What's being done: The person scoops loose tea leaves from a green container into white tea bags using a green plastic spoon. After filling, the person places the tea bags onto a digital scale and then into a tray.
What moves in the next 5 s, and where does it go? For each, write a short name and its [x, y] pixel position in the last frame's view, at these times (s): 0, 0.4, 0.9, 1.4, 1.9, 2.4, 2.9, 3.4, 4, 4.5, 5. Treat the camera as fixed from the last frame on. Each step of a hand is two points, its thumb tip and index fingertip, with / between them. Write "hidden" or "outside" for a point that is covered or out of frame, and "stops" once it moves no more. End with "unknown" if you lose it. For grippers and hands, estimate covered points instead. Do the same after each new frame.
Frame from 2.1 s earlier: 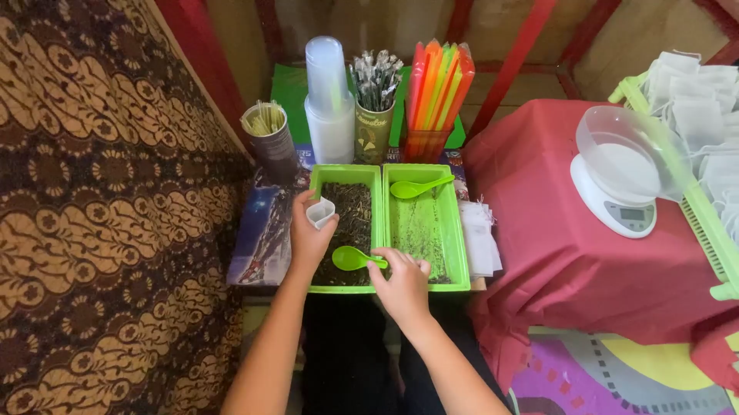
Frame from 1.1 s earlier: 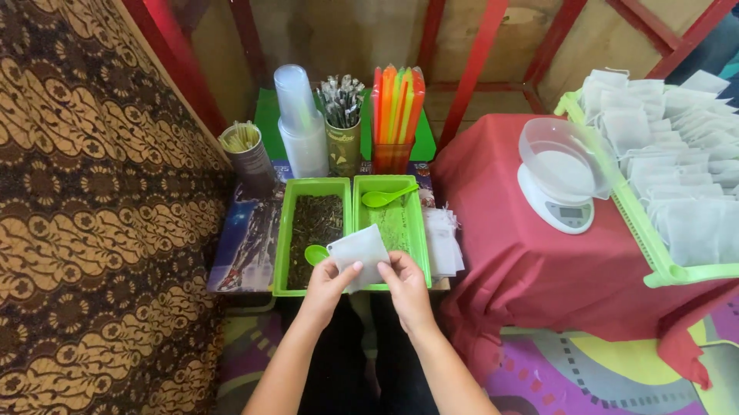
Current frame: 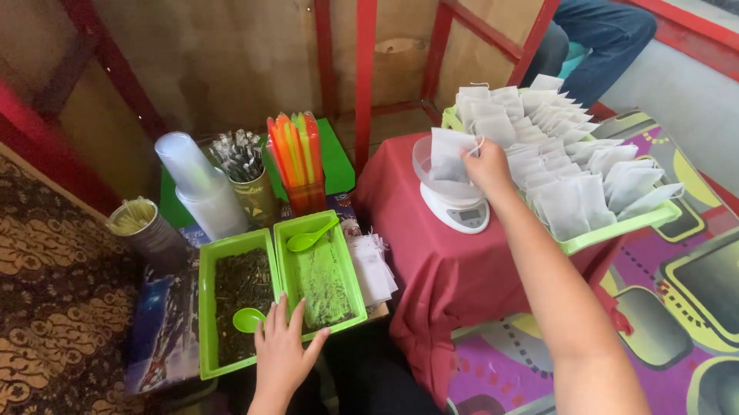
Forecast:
white tea bag: [451, 154] [445, 174] [445, 174] [442, 168] [531, 117] [561, 117] [506, 135] [484, 150] stops
white tea bag: hidden hidden hidden hidden hidden hidden hidden hidden [371, 252] [328, 266] [263, 279]
left hand: [328, 331]/[303, 301] [323, 338]/[298, 327] [319, 339]/[297, 329] [321, 340]/[300, 328] [323, 341]/[302, 328] [325, 342]/[303, 328] [324, 341]/[302, 328] [328, 336]/[304, 329] [327, 335]/[306, 327] [317, 322]/[317, 305] [277, 283]/[273, 275]
right hand: [464, 151]/[467, 155] [481, 159]/[477, 139] [467, 155]/[456, 143] [460, 162]/[453, 168] [556, 108]/[545, 101] [591, 106]/[584, 94] [505, 141]/[526, 115] [492, 134]/[492, 116] [375, 283]/[370, 285] [337, 284]/[336, 285] [279, 280]/[264, 269]

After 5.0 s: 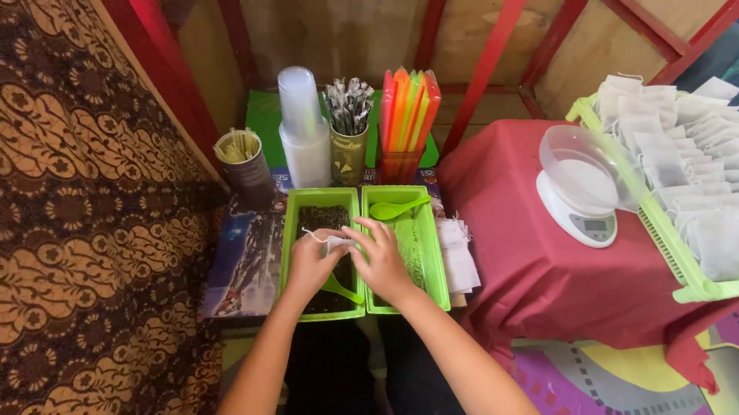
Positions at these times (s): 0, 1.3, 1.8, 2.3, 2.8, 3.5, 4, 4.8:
green plastic spoon: [339, 289] [339, 289] [339, 289] [336, 279] [347, 244] [329, 206] [330, 214] [346, 205]
white tea bag: [335, 241] [333, 243] [331, 245] [308, 245] [297, 247] [290, 252] [291, 252] [300, 248]
left hand: [349, 248]/[347, 240] [346, 256]/[318, 211] [336, 260]/[322, 213] [329, 250]/[302, 222] [319, 247]/[290, 221] [312, 249]/[281, 224] [314, 251]/[281, 223] [323, 250]/[285, 218]
right hand: [354, 246]/[342, 231] [342, 243]/[337, 240] [338, 253]/[334, 240] [349, 300]/[360, 289] [352, 243]/[348, 236] [329, 213]/[328, 210] [332, 209]/[334, 209] [375, 191]/[367, 193]

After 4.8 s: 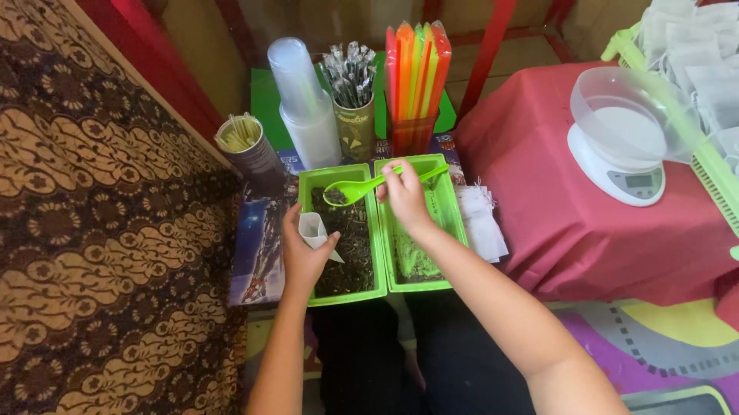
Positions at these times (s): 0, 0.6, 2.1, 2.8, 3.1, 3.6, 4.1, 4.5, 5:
green plastic spoon: [356, 189] [356, 207] [363, 225] [362, 225] [363, 225] [341, 230] [323, 239] [365, 228] [360, 248]
white tea bag: [316, 234] [333, 235] [322, 247] [321, 249] [325, 249] [325, 254] [323, 253] stops
left hand: [339, 235]/[298, 206] [352, 241]/[318, 202] [345, 247]/[302, 221] [343, 252]/[302, 224] [344, 254]/[307, 223] [345, 259]/[308, 223] [343, 256]/[306, 221] [337, 248]/[295, 221] [340, 248]/[298, 221]
right hand: [387, 169]/[379, 170] [381, 184]/[375, 188] [372, 231]/[371, 227] [396, 210]/[387, 210] [401, 202]/[390, 205] [357, 214]/[351, 215] [335, 250]/[329, 246] [381, 229]/[371, 224] [370, 242]/[367, 240]

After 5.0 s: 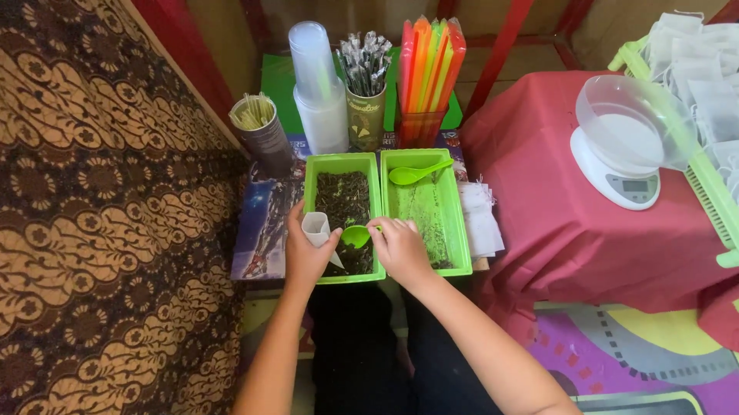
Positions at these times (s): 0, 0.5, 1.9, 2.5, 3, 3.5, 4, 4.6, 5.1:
green plastic spoon: [360, 234] [366, 227] [353, 189] [355, 204] [361, 221] [368, 204] [335, 214] [376, 218] [343, 229]
white tea bag: [319, 233] [318, 233] [318, 234] [320, 234] [319, 233] [322, 232] [324, 234] [319, 233] [300, 234]
left hand: [340, 232]/[301, 203] [340, 232]/[301, 203] [342, 237]/[299, 205] [343, 237]/[300, 206] [343, 238]/[301, 207] [341, 238]/[302, 206] [346, 242]/[304, 205] [342, 240]/[299, 206] [322, 230]/[278, 203]
right hand: [370, 229]/[367, 227] [380, 229]/[371, 225] [360, 200]/[355, 195] [364, 205]/[360, 202] [376, 214]/[371, 214] [403, 194]/[394, 192] [352, 236]/[342, 229] [397, 222]/[390, 213] [353, 236]/[348, 232]

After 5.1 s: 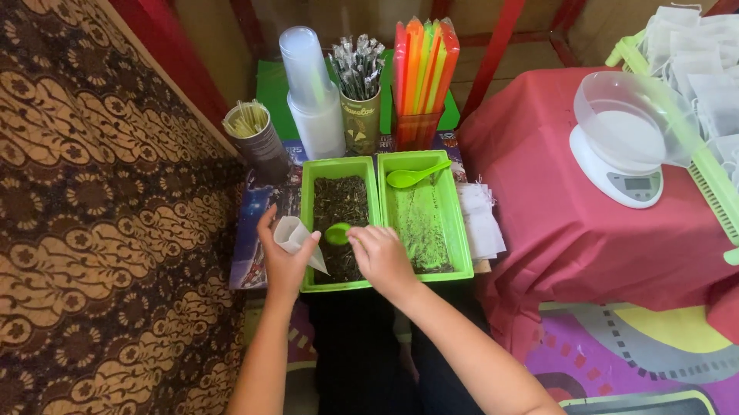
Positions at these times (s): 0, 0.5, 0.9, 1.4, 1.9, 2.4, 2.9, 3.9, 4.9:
green plastic spoon: [339, 234] [329, 213] [342, 218] [359, 207] [335, 222] [351, 261] [352, 270] stops
white tea bag: [297, 240] [300, 246] [304, 247] [325, 236] [333, 232] [303, 228] [354, 230] [417, 226] [642, 113]
left hand: [319, 235]/[274, 209] [322, 240]/[279, 217] [323, 241]/[280, 218] [349, 248]/[306, 209] [356, 242]/[314, 200] [327, 217]/[293, 194] [362, 231]/[340, 191] unknown
right hand: [350, 241]/[345, 237] [342, 214]/[338, 211] [359, 209]/[352, 209] [401, 190]/[389, 189] [361, 241]/[346, 230] [367, 260]/[366, 247] [360, 245]/[354, 233] [418, 232]/[422, 215] [676, 118]/outside

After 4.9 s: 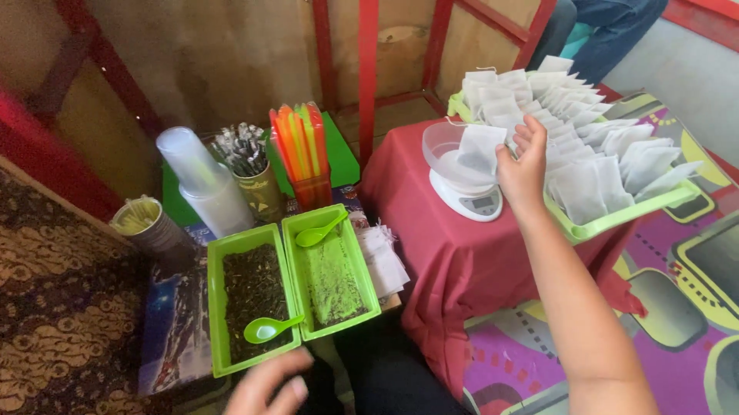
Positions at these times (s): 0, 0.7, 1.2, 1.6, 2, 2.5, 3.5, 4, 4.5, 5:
white tea bag: [480, 149] [483, 151] [481, 153] [483, 154] [538, 154] stops
right hand: [501, 149]/[527, 119] [520, 156]/[518, 141] [495, 148]/[488, 143] [504, 150]/[496, 155] [466, 165]/[472, 160] [468, 160]/[481, 162] [565, 148]/[564, 139] [527, 174]/[524, 156] [425, 262]/[415, 254] [382, 282]/[380, 280]

